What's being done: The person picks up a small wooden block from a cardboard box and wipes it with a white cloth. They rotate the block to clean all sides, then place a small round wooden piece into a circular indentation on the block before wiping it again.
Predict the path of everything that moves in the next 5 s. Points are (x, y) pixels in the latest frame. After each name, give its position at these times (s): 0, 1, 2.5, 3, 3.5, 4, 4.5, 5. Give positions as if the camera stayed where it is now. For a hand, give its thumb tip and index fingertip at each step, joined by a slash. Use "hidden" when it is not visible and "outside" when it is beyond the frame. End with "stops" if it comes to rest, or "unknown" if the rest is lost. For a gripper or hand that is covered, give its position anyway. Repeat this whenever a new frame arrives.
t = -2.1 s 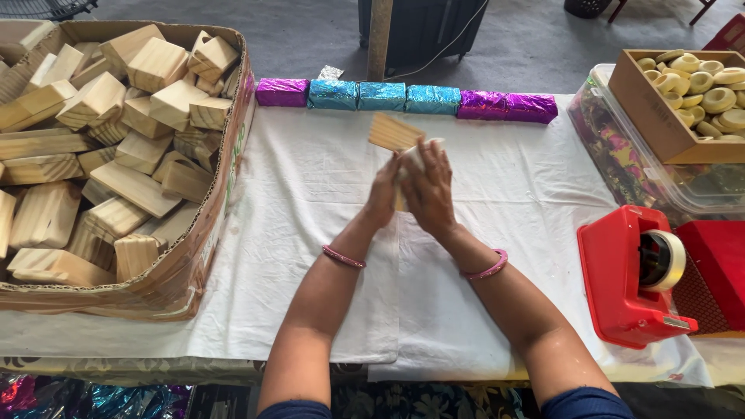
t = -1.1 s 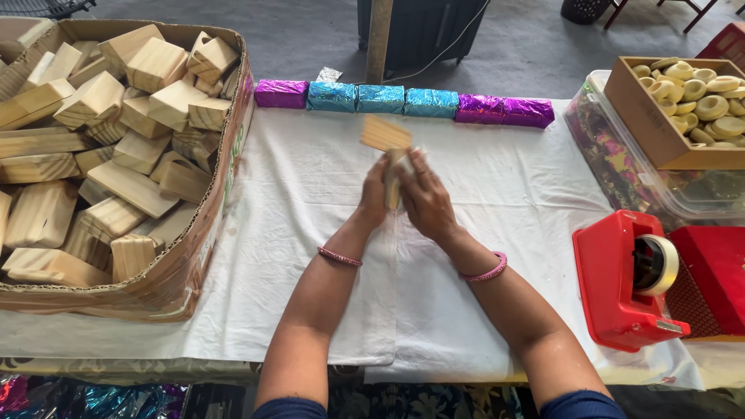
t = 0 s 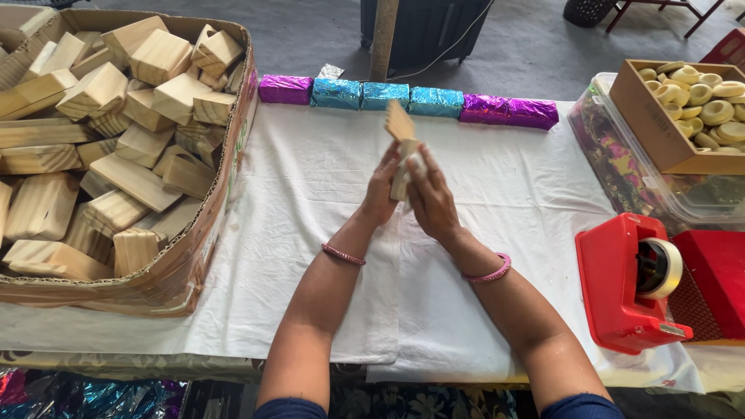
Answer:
wooden block with swivel lid and two round recesses: (402, 161) (403, 163) (393, 164) (416, 176) stops
small white wiping cloth: (414, 166) (410, 202) (390, 203) (437, 164) (443, 164) (427, 167) (450, 164) (442, 173)
left hand: (395, 155)/(401, 135) (400, 164)/(399, 138) (383, 151)/(384, 140) (412, 164)/(421, 149) (422, 168)/(425, 151) (409, 160)/(422, 148) (420, 166)/(431, 153) (407, 160)/(422, 150)
right hand: (412, 184)/(410, 157) (409, 200)/(403, 187) (397, 214)/(385, 207) (441, 166)/(446, 144) (445, 166)/(451, 149) (428, 181)/(417, 169) (450, 165)/(451, 144) (438, 172)/(443, 161)

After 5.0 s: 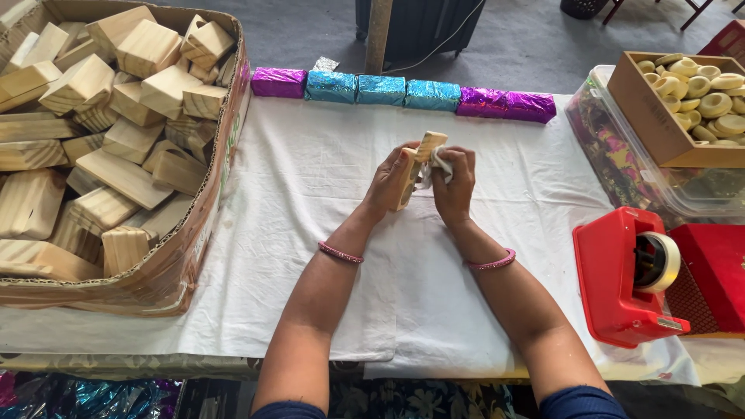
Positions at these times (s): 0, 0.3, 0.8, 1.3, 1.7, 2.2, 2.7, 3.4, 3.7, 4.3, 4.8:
wooden block with swivel lid and two round recesses: (416, 170) (417, 172) (408, 169) (407, 165) (405, 167) (395, 163) (390, 163) (386, 158) (386, 159) (391, 164) (401, 163)
small white wiping cloth: (439, 166) (445, 161) (415, 182) (416, 188) (414, 186) (414, 193) (403, 203) (410, 189) (405, 191) (408, 187) (407, 198)
left hand: (405, 153)/(419, 144) (410, 155)/(424, 147) (393, 148)/(409, 145) (403, 154)/(408, 148) (400, 153)/(407, 148) (387, 149)/(392, 142) (383, 147)/(385, 143) (389, 150)/(372, 124) (386, 147)/(374, 122) (389, 150)/(398, 139) (407, 160)/(409, 144)
right hand: (435, 165)/(441, 154) (446, 158)/(453, 141) (411, 183)/(408, 172) (411, 184)/(407, 172) (414, 184)/(408, 165) (409, 193)/(408, 182) (398, 197)/(392, 186) (411, 191)/(407, 178) (404, 193)/(400, 175) (407, 190)/(403, 172) (415, 181)/(407, 172)

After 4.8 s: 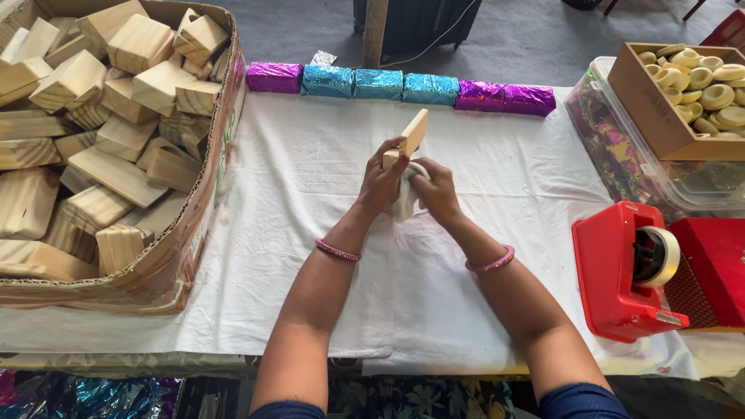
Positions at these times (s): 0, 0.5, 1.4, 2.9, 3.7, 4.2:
wooden block with swivel lid and two round recesses: (399, 158) (385, 160) (391, 155) (381, 156) (395, 166) (395, 165)
small white wiping cloth: (406, 193) (400, 208) (406, 186) (410, 187) (415, 171) (423, 168)
left hand: (405, 155)/(407, 139) (382, 144)/(387, 135) (392, 148)/(392, 132) (362, 138)/(373, 134) (379, 141)/(400, 142) (375, 141)/(396, 139)
right hand: (414, 176)/(405, 167) (398, 196)/(390, 184) (399, 190)/(406, 175) (410, 191)/(406, 178) (414, 173)/(414, 154) (414, 167)/(413, 151)

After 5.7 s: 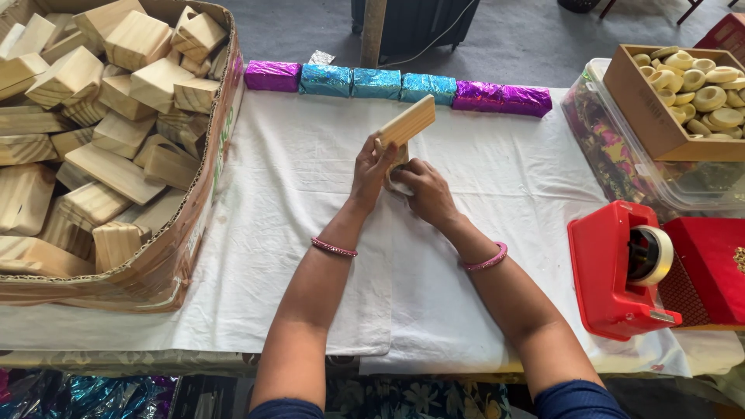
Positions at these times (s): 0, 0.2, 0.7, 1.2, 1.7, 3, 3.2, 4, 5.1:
wooden block with swivel lid and two round recesses: (397, 151) (397, 150) (403, 156) (395, 151) (404, 151) (392, 153) (396, 156) (411, 170) (392, 157)
small white wiping cloth: (399, 183) (398, 180) (403, 176) (390, 180) (394, 184) (393, 187) (413, 179) (430, 153) (392, 190)
left hand: (393, 144)/(392, 130) (392, 143)/(392, 128) (392, 144)/(403, 127) (375, 136)/(387, 123) (388, 142)/(401, 135) (381, 138)/(390, 128) (382, 138)/(394, 129) (407, 151)/(421, 144) (385, 138)/(393, 130)
right hand: (400, 188)/(393, 176) (409, 178)/(403, 168) (410, 173)/(407, 153) (393, 181)/(394, 160) (396, 189)/(399, 168) (398, 195)/(395, 172) (415, 173)/(414, 162) (432, 153)/(438, 139) (397, 190)/(394, 178)

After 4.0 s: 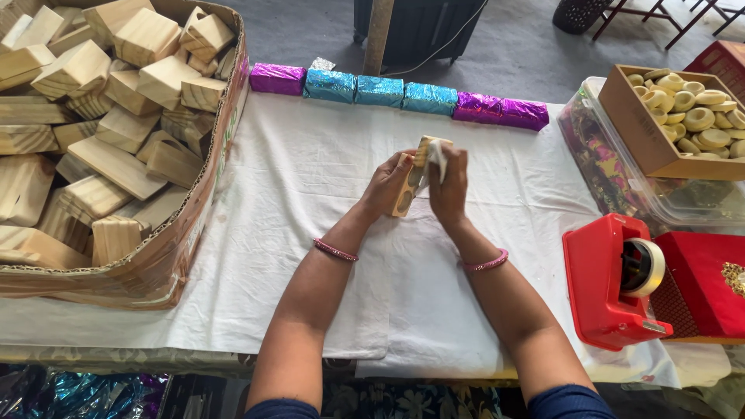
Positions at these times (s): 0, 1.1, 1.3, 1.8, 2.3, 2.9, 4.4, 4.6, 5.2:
wooden block with swivel lid and two round recesses: (412, 177) (394, 164) (397, 165) (386, 157) (382, 191) (396, 184) (399, 188) (395, 174) (394, 164)
small white wiping cloth: (435, 159) (398, 194) (414, 190) (464, 169) (464, 169) (464, 169) (464, 169) (464, 169) (421, 170)
small round wooden cup: hidden hidden hidden hidden hidden hidden hidden (517, 168) (500, 194)
small round wooden cup: hidden hidden hidden hidden hidden hidden hidden (520, 184) (498, 205)
left hand: (409, 158)/(422, 152) (387, 145)/(395, 137) (391, 147)/(397, 138) (383, 139)/(375, 133) (381, 171)/(372, 169) (390, 163)/(385, 161) (395, 166)/(388, 165) (384, 155)/(381, 150) (375, 155)/(376, 148)
right hand: (433, 161)/(440, 147) (397, 196)/(395, 184) (410, 194)/(403, 187) (395, 180)/(404, 150) (432, 135)/(443, 118) (696, 125)/(703, 111) (647, 88)/(652, 78) (514, 184)/(509, 167) (422, 173)/(423, 166)

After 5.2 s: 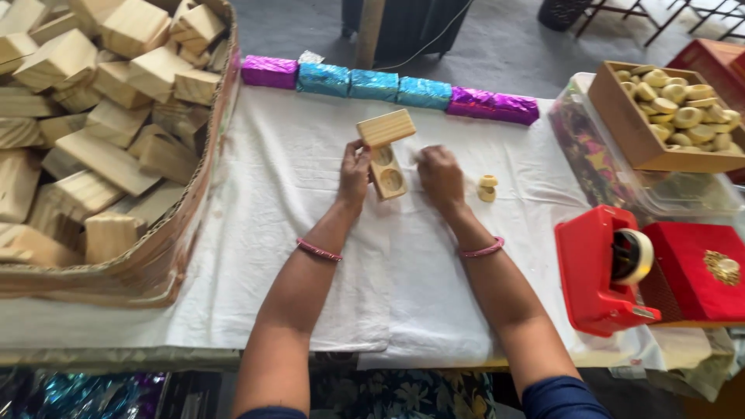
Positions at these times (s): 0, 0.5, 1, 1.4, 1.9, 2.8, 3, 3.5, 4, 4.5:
wooden block with swivel lid and two round recesses: (385, 158) (394, 176) (382, 165) (376, 164) (389, 171) (396, 178) (397, 178) (391, 166) (391, 169) (392, 173)
small white wiping cloth: (421, 161) (431, 176) (438, 199) (480, 188) (470, 192) (470, 192) (470, 192) (470, 192) (470, 192) (441, 195)
small round wooden cup: (489, 182) (489, 182) (489, 182) hidden hidden (400, 176) (399, 175) (390, 162) (391, 164) (393, 169)
small round wooden cup: (487, 194) (487, 194) (487, 194) (487, 194) (487, 194) (487, 194) (487, 194) (443, 192) (394, 190) (392, 196)
left hand: (367, 150)/(368, 143) (384, 157)/(393, 150) (365, 151)/(373, 141) (349, 149)/(373, 143) (362, 146)/(389, 148) (391, 156)/(394, 153) (398, 169)/(397, 155) (380, 153)/(386, 146) (380, 150)/(386, 147) (379, 150)/(390, 154)
right hand: (413, 167)/(414, 161) (398, 189)/(393, 170) (397, 199)/(387, 193) (444, 175)/(468, 165) (458, 187)/(463, 165) (399, 181)/(396, 172) (423, 170)/(420, 164) (483, 204)/(490, 188) (392, 204)/(391, 185) (445, 188)/(446, 183)

